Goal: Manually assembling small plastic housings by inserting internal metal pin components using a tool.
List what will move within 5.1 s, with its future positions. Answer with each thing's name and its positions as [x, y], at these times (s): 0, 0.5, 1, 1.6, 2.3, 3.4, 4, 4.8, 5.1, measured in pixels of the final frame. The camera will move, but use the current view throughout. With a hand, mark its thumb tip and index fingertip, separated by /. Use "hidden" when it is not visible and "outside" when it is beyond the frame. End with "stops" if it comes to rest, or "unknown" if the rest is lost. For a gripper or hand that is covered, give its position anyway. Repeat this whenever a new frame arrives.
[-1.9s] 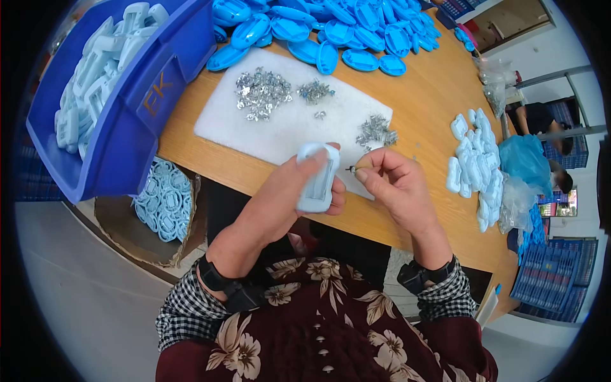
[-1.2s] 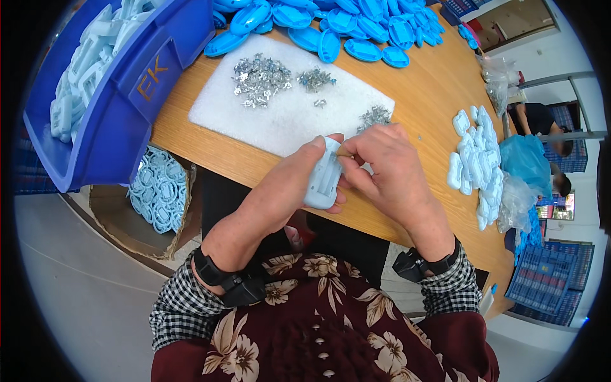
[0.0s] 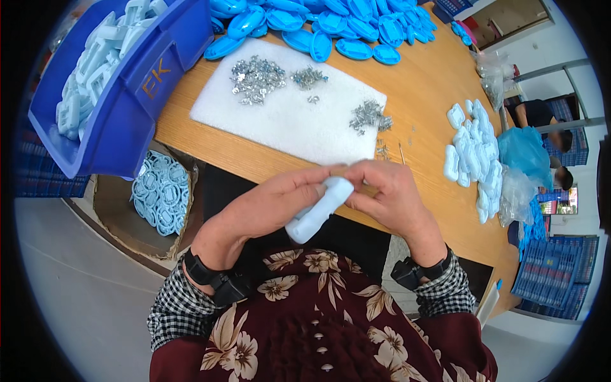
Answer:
light blue plastic housing: [319, 210] [273, 180] [252, 170] [240, 174] [255, 144] [283, 164] [294, 175] [289, 194] [287, 191]
small metal contact pin: hidden hidden hidden [290, 108] [283, 135] hidden [298, 154] hidden hidden
left hand: [327, 185]/[343, 178] [272, 157]/[292, 140] [246, 151]/[259, 127] [244, 166]/[263, 140] [265, 136]/[272, 112] [260, 134]/[298, 133] [273, 144]/[295, 130] [290, 173]/[314, 174] [286, 163]/[314, 169]
right hand: [340, 197]/[337, 177] [335, 113]/[335, 101] [313, 120]/[312, 110] [298, 113]/[298, 105] [291, 135]/[295, 127] [302, 161]/[299, 150] [310, 148]/[299, 146] [310, 173]/[311, 170] [319, 167]/[323, 164]

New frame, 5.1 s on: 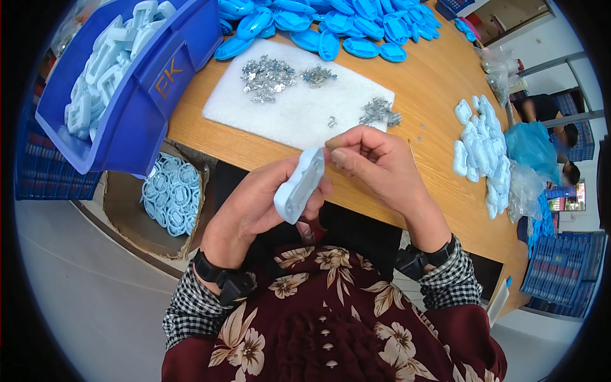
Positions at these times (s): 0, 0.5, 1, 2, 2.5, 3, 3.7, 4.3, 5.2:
light blue plastic housing: [300, 185] [331, 193] [322, 188] [309, 174] [311, 174] [310, 176] [294, 149] [307, 154] [320, 165]
small metal contact pin: hidden hidden hidden [377, 132] [377, 133] [354, 124] [339, 131] [334, 145] hidden
left hand: [298, 158]/[325, 164] [316, 174]/[325, 143] [333, 178]/[345, 171] [292, 139]/[335, 149] [293, 139]/[337, 150] [294, 142]/[338, 151] [320, 147]/[312, 123] [309, 131]/[325, 126] [304, 132]/[328, 134]
right hand: [330, 160]/[334, 158] [351, 206]/[350, 188] [427, 139]/[428, 131] [385, 140]/[388, 132] [385, 142]/[389, 134] [363, 131]/[364, 121] [343, 138]/[351, 136] [343, 148]/[346, 147] [347, 167]/[331, 142]

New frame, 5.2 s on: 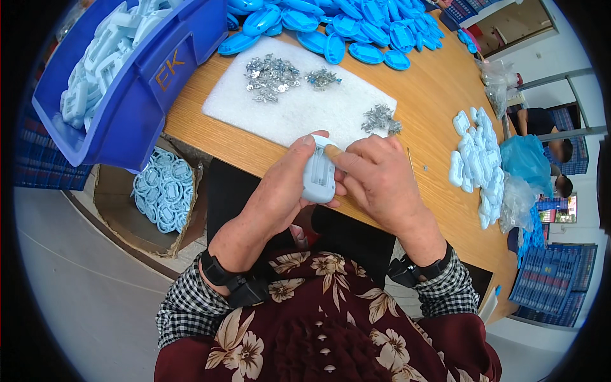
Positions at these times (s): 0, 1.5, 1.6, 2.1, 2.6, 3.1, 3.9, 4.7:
light blue plastic housing: [320, 170] [300, 175] [294, 171] hidden hidden hidden hidden hidden
light blue plastic housing: [455, 168] [455, 168] [455, 168] [455, 168] [455, 168] [455, 168] [442, 176] [297, 169]
left hand: [306, 136]/[329, 139] [308, 157]/[350, 158] [305, 154]/[346, 153] unknown
right hand: [347, 173]/[333, 148] [366, 161]/[361, 158] [376, 166]/[371, 164] [395, 185]/[389, 184] [434, 195]/[428, 195] [454, 191]/[462, 185] [436, 200]/[447, 190] [298, 91]/[293, 85]

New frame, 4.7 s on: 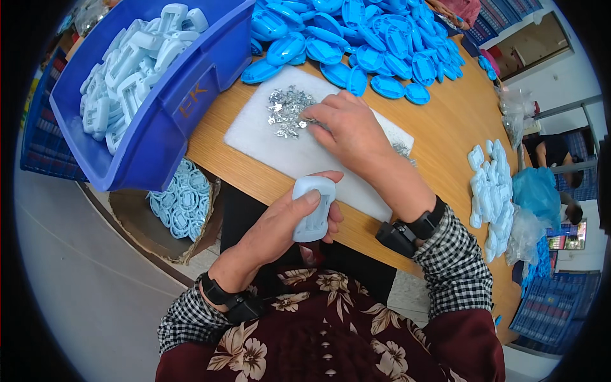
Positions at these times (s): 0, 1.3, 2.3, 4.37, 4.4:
light blue plastic housing: [312, 208] [302, 205] [323, 183] [342, 219] [343, 220]
small metal contact plate: hidden [361, 155] [355, 185] [362, 223] [362, 224]
left hand: [316, 189]/[338, 179] [314, 197]/[330, 184] [349, 186]/[347, 158] [349, 210]/[366, 199] [349, 208]/[367, 195]
right hand: [318, 128]/[313, 121] [377, 158]/[374, 147] [363, 192]/[368, 185] [367, 228]/[361, 225] [369, 227]/[363, 223]

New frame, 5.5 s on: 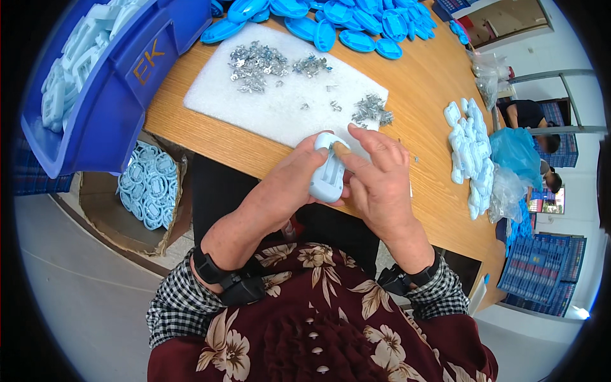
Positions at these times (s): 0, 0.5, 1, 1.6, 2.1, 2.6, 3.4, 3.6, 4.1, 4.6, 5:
light blue plastic housing: [329, 167] [330, 187] [313, 182] [330, 168] [257, 148] [259, 152] [268, 149] [273, 126] [312, 179] [319, 171] [324, 174]
small metal contact pin: hidden hidden hidden hidden hidden [304, 106] [310, 145] [308, 163] [332, 174] [340, 157] hidden
left hand: [322, 149]/[335, 137] [322, 168]/[337, 146] [320, 155]/[344, 167] [326, 152]/[329, 119] [251, 125]/[269, 107] [255, 127]/[275, 112] [271, 126]/[283, 106] [240, 102]/[276, 83] [314, 173]/[329, 144] [314, 153]/[324, 133] [321, 154]/[328, 137]
right hand: [352, 166]/[350, 144] [350, 165]/[340, 156] [337, 171]/[342, 163] [330, 196]/[330, 176] [355, 120]/[355, 112] [316, 103]/[314, 94] [320, 149]/[318, 145] [316, 158]/[309, 158] [341, 174]/[332, 167] [349, 163]/[353, 157] [348, 159]/[351, 153]

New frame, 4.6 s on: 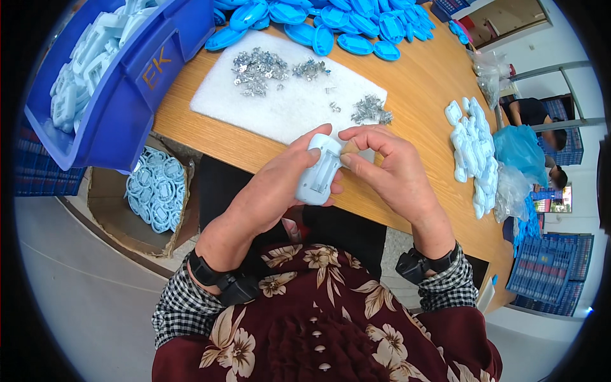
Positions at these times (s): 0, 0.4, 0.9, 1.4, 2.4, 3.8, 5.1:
light blue plastic housing: [320, 169] [325, 172] [321, 168] [322, 170] [324, 171] [308, 217] [312, 180]
small metal contact pin: [340, 156] hidden hidden hidden hidden hidden [386, 164]
left hand: [314, 151]/[324, 134] [321, 153]/[329, 137] [313, 146]/[326, 136] [316, 151]/[328, 139] [319, 151]/[329, 140] [320, 195]/[334, 178] [325, 168]/[331, 147]
right hand: [348, 160]/[352, 155] [348, 157]/[351, 151] [354, 174]/[344, 151] [345, 168]/[348, 156] [351, 174]/[346, 162] [338, 209]/[340, 187] [396, 165]/[398, 164]

